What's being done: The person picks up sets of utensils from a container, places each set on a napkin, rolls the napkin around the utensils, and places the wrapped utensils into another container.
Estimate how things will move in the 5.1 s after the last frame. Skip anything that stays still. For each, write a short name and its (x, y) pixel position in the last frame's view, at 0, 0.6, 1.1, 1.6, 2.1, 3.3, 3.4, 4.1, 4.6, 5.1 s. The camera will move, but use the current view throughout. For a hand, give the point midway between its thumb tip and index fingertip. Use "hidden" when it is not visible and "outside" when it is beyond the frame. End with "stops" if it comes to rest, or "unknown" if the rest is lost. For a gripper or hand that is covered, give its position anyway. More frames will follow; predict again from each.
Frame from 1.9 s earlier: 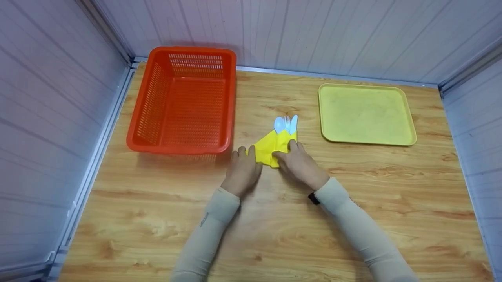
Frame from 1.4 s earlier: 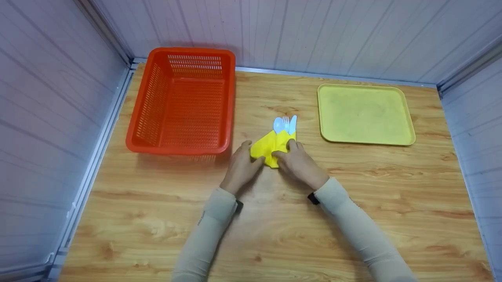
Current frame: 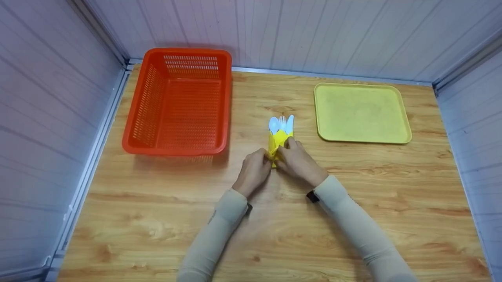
left hand: (268, 158) (272, 158) (277, 160) (282, 160) (290, 168) (279, 144) (279, 146) (285, 151) stops
right hand: (274, 155) (275, 152) (283, 156) (293, 153) stops

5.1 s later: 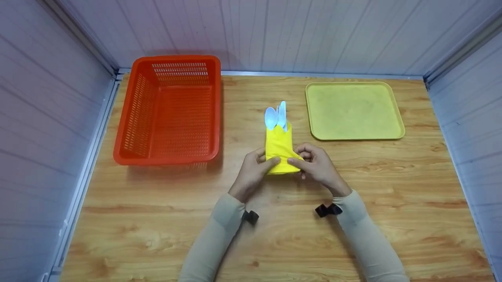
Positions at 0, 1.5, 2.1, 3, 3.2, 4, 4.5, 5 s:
yellow napkin with plastic cutlery: (278, 142) (275, 144) (275, 140) (277, 140) (276, 140) (270, 137) (229, 111) (194, 95)
left hand: (277, 152) (273, 156) (272, 152) (276, 153) (276, 153) (268, 150) (229, 127) (195, 106)

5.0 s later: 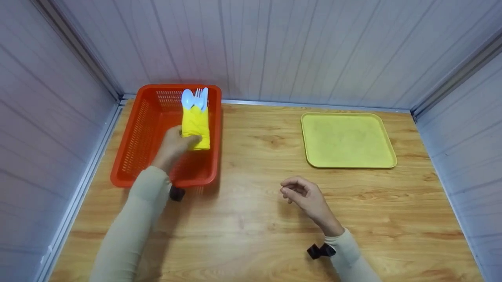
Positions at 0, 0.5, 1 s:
yellow napkin with plastic cutlery: (195, 121) (196, 123) (203, 135)

